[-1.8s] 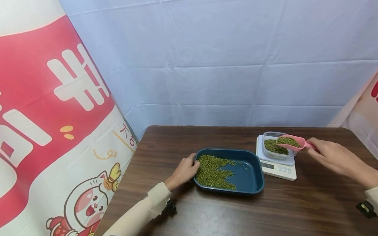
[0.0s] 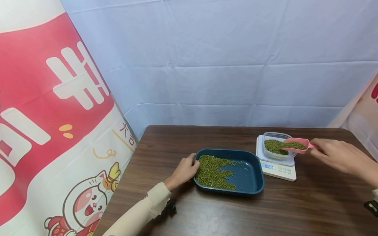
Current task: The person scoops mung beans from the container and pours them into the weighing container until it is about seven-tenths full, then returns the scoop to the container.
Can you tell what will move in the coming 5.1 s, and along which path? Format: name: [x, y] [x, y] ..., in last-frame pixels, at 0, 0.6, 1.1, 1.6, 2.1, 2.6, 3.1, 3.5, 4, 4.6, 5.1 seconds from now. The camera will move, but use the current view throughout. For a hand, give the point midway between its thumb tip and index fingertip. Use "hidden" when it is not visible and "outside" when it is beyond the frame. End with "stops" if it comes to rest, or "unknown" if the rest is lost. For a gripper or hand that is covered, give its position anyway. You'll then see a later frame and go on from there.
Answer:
pink plastic scoop: [297, 145] [298, 145] [297, 146] [297, 146] [297, 146] [294, 144] [284, 145] [274, 148] [258, 157] [251, 165] [248, 169]
right hand: [314, 149] [317, 151] [318, 151] [318, 151] [317, 151] [311, 149] [302, 148] [291, 150] [276, 160] [266, 167] [262, 170]

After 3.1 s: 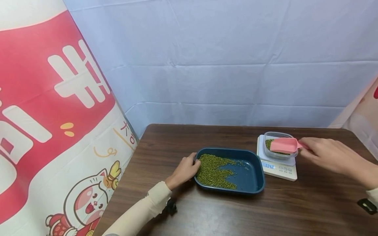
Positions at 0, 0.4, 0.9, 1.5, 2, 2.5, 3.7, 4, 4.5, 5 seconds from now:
pink plastic scoop: [285, 145] [275, 148] [259, 156] [251, 164] [248, 169] [247, 173] [233, 175] [231, 175] [225, 174] [220, 174]
right hand: [303, 148] [292, 150] [277, 159] [267, 167] [263, 170] [260, 173] [247, 177] [244, 176] [238, 175] [233, 175]

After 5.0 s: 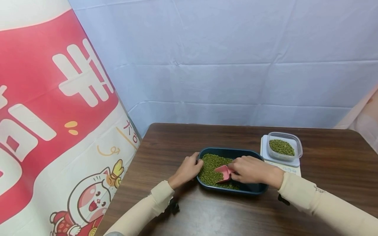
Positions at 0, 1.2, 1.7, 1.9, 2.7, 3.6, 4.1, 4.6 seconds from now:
pink plastic scoop: [223, 174] [213, 174] [212, 174] [212, 175] [216, 169] [223, 165] [232, 162] [239, 157]
right hand: [236, 175] [226, 176] [227, 176] [227, 176] [232, 172] [240, 168] [248, 165] [257, 161]

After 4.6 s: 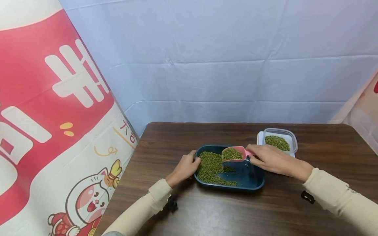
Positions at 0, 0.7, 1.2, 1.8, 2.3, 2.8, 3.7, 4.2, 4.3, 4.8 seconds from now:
pink plastic scoop: [235, 154] [243, 150] [249, 148] [259, 145] [270, 141] [278, 140] [293, 137] [295, 138] stops
right hand: [253, 158] [262, 154] [268, 152] [278, 150] [287, 146] [295, 144] [312, 144] stops

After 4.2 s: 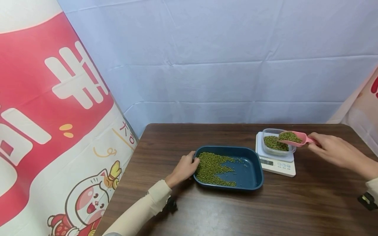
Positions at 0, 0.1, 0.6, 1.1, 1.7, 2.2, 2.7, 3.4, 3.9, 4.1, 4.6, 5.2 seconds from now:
pink plastic scoop: [294, 138] [294, 138] [295, 139] [294, 140] [295, 139] [295, 139] [295, 138] [298, 137] [298, 136] [297, 136] [291, 136] [278, 140]
right hand: [312, 143] [312, 143] [312, 143] [311, 143] [313, 143] [314, 144] [315, 142] [314, 141] [316, 141] [316, 140] [311, 140] [296, 143]

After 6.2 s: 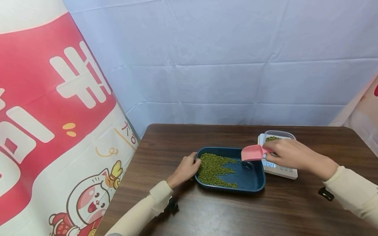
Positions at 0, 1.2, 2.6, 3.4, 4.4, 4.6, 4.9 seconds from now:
pink plastic scoop: [253, 153] [240, 158] [229, 158] [223, 161] [218, 165] [217, 166] [214, 169]
right hand: [268, 155] [255, 159] [242, 158] [237, 160] [231, 164] [228, 165] [226, 168]

